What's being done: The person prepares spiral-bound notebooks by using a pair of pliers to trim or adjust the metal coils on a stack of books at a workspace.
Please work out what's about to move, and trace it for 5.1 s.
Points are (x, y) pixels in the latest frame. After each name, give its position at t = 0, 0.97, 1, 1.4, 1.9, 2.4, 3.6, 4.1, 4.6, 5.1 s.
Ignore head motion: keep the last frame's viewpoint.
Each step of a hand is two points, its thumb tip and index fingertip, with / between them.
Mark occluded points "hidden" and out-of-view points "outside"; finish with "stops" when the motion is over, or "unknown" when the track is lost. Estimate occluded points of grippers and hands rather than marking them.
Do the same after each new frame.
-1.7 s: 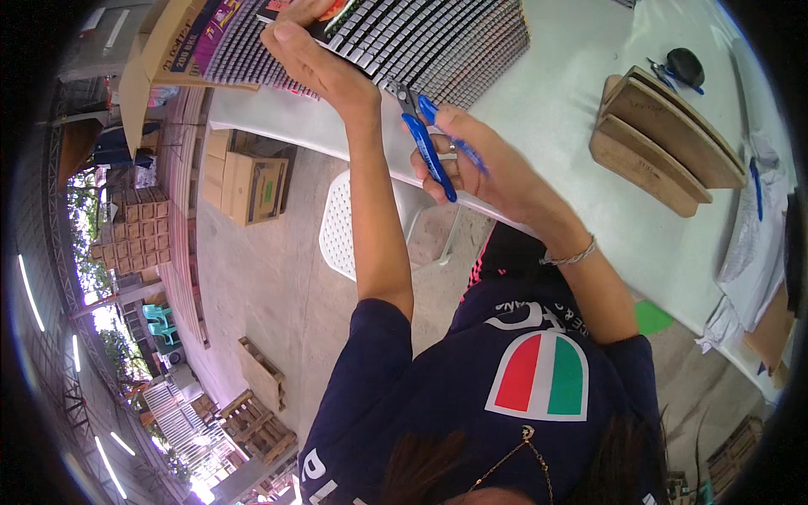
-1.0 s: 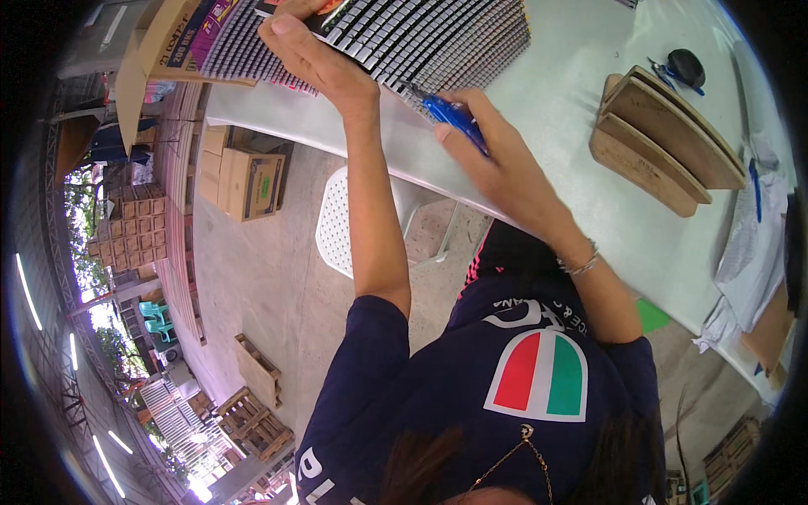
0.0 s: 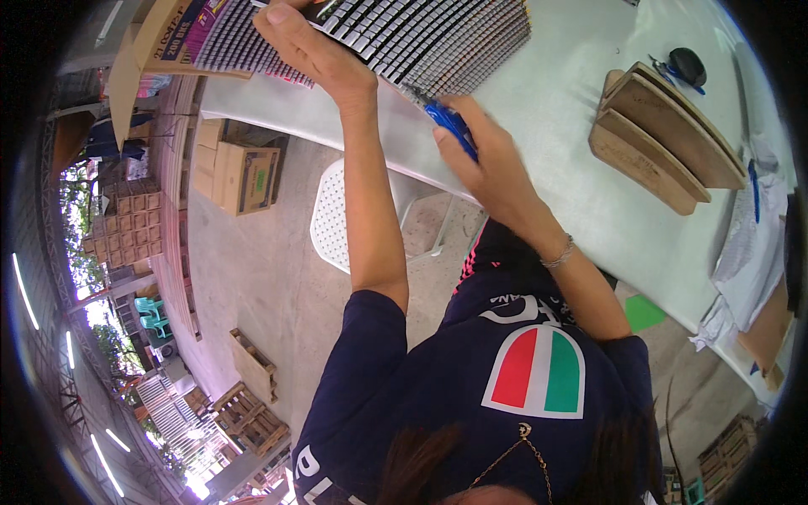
blue-handled cutting pliers: (446, 120) (452, 120) (453, 122) (453, 121) (447, 140) (455, 128) (463, 134) stops
stack of black-covered spiral notebooks: (419, 34) (425, 38) (425, 39) (425, 40) (428, 43) (437, 42) (439, 49) stops
left hand: (245, 28)/outside (266, 13)/outside (266, 12)/outside (265, 13)/outside (243, 27)/outside (241, 23)/outside (266, 12)/outside stops
right hand: (436, 137)/(437, 111) (446, 139)/(461, 100) (447, 139)/(463, 98) (448, 138)/(448, 119) (447, 132)/(446, 135) (450, 144)/(462, 104) (460, 149)/(472, 112) (456, 150)/(467, 114) (463, 148)/(475, 119) (451, 147)/(462, 135)

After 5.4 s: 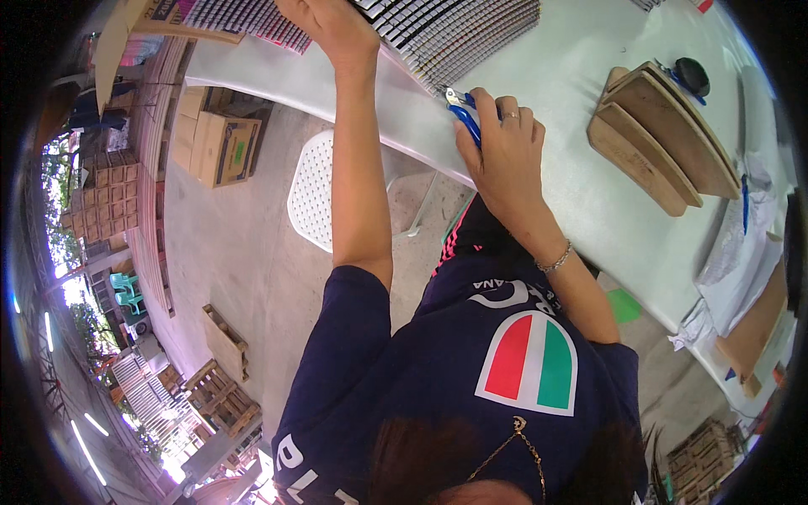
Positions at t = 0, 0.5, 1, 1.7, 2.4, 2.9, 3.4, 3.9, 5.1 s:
blue-handled cutting pliers: (463, 111) (455, 113) (463, 116) (465, 117) (460, 114) (546, 150) (627, 199) stops
stack of black-covered spiral notebooks: (444, 25) (447, 29) (449, 30) (446, 17) (439, 20) (427, 1) (427, 1) outside outside
left hand: outside outside outside outside outside (315, 29)/(286, 11) (434, 102)/(379, 71) (448, 103)/(381, 69) (369, 57)/(357, 55)
right hand: (458, 125)/(474, 98) (451, 126)/(464, 109) (461, 126)/(475, 96) (465, 132)/(474, 101) (460, 128)/(468, 101) (461, 98)/(472, 95) (633, 170)/(661, 135) (607, 4)/outside (580, 14)/(552, 30)

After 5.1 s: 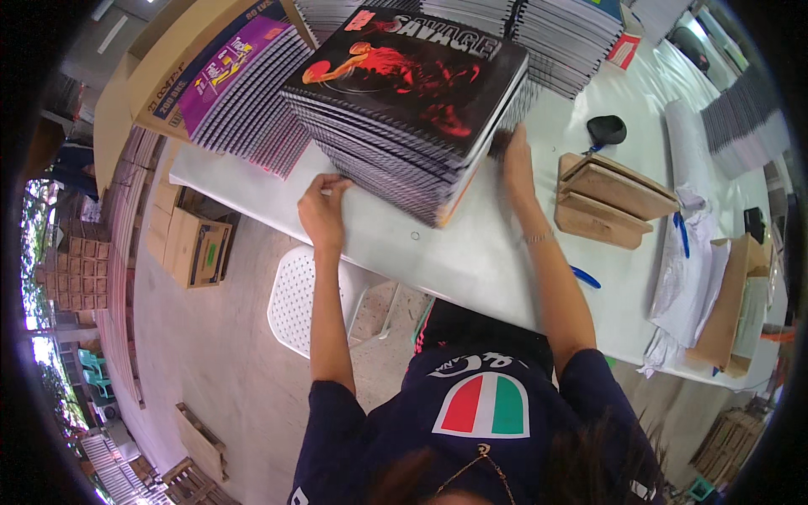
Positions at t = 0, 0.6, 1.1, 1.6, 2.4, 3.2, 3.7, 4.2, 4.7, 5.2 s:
blue-handled cutting pliers: (582, 275) (582, 275) (582, 275) (582, 275) (582, 275) (564, 285) (517, 102) (496, 116) (535, 156) (489, 258)
stack of black-covered spiral notebooks: (404, 111) (393, 128) (392, 125) (401, 132) (402, 134) (404, 129) (401, 114) (380, 135) (385, 160) (381, 187)
left hand: (345, 182)/(334, 179) (349, 144)/(349, 139) (335, 155)/(335, 144) (415, 268)/(415, 260) (424, 272)/(425, 261) (366, 217)/(330, 190) (369, 201)/(343, 178) (341, 216)/(334, 197) (312, 224)/(295, 198) (191, 270)/(184, 239)
right hand: (519, 123)/(497, 139) (429, 243)/(439, 224) (407, 282)/(441, 227) (426, 286)/(465, 223) (418, 293)/(450, 233) (565, 300)/(588, 272) (505, 101)/(489, 108) (484, 113)/(473, 122) (511, 156)/(506, 147) (412, 209)/(492, 165)

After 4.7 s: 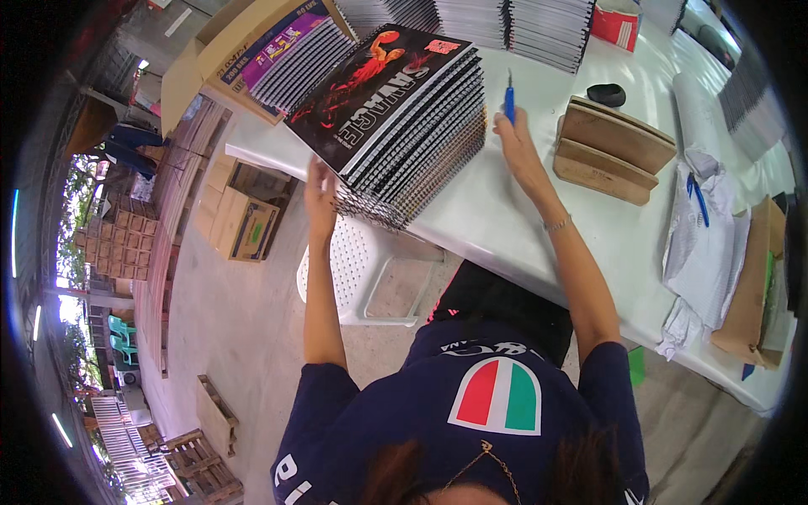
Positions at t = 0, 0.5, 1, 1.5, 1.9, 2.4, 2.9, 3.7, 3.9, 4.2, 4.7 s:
blue-handled cutting pliers: (509, 101) (420, 112) (382, 90) (378, 167) (367, 164) (365, 163) (368, 174) (375, 184) (373, 184) (381, 181) (382, 187)
left hand: (333, 179)/(321, 158) (225, 196)/(224, 178) (337, 185)/(315, 154) (329, 170)/(320, 152) (333, 166)/(324, 151) (329, 167)/(326, 153) (309, 178)/(313, 162) (321, 179)/(327, 166) (320, 180)/(329, 169) (321, 180)/(329, 170) (340, 185)/(341, 170)
right hand: (498, 112)/(500, 112) (390, 126)/(437, 80) (375, 110)/(405, 58) (393, 179)/(387, 134) (385, 174)/(380, 132) (384, 175)/(401, 150) (388, 184)/(386, 143) (388, 190)/(395, 154) (388, 188)/(391, 154) (394, 196)/(409, 172) (393, 193)/(400, 161)

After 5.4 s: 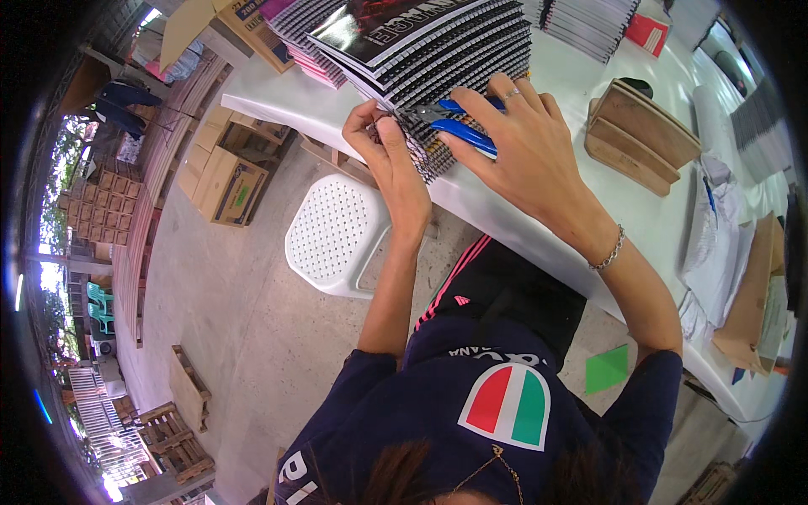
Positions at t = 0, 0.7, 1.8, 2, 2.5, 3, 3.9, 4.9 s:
blue-handled cutting pliers: (454, 122) (467, 133) (463, 135) (468, 136) (464, 140) (459, 146) (473, 151) (468, 155)
bunch of black coil offcuts: (374, 131) (389, 136) (381, 139) (376, 141) (385, 145) (391, 150) (388, 157) (404, 163)
left hand: (377, 117)/(373, 103) (404, 126)/(387, 111) (391, 128)/(383, 118) (380, 131)/(374, 117) (394, 135)/(389, 124) (402, 139)/(398, 127) (393, 145)/(392, 136) (417, 152)/(405, 142)
right hand: (452, 139)/(463, 102) (462, 151)/(474, 112) (458, 156)/(474, 132) (462, 153)/(474, 117) (455, 159)/(469, 132) (451, 160)/(464, 132) (466, 168)/(478, 135) (460, 169)/(469, 133)

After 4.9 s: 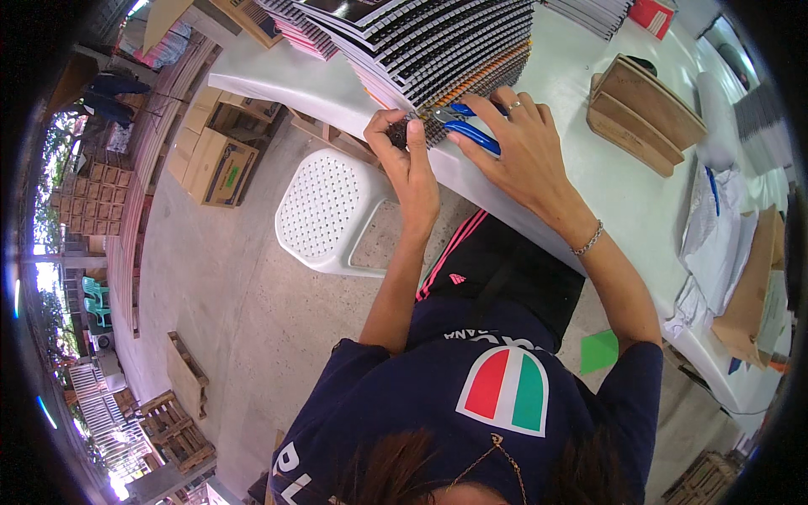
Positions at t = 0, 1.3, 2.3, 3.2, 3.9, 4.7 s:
blue-handled cutting pliers: (465, 124) (476, 140) (467, 144) (461, 146) (462, 149) (459, 154)
bunch of black coil offcuts: (396, 133) (387, 143) (394, 143) (401, 147) (407, 151) (409, 156)
left hand: (411, 121)/(397, 112) (397, 130)/(391, 123) (406, 133)/(381, 120) (422, 140)/(401, 124) (428, 148)/(408, 131) (428, 149)/(413, 136)
right hand: (456, 139)/(466, 101) (463, 155)/(476, 129) (459, 158)/(470, 127) (454, 158)/(465, 129) (454, 162)/(465, 134) (454, 166)/(465, 136)

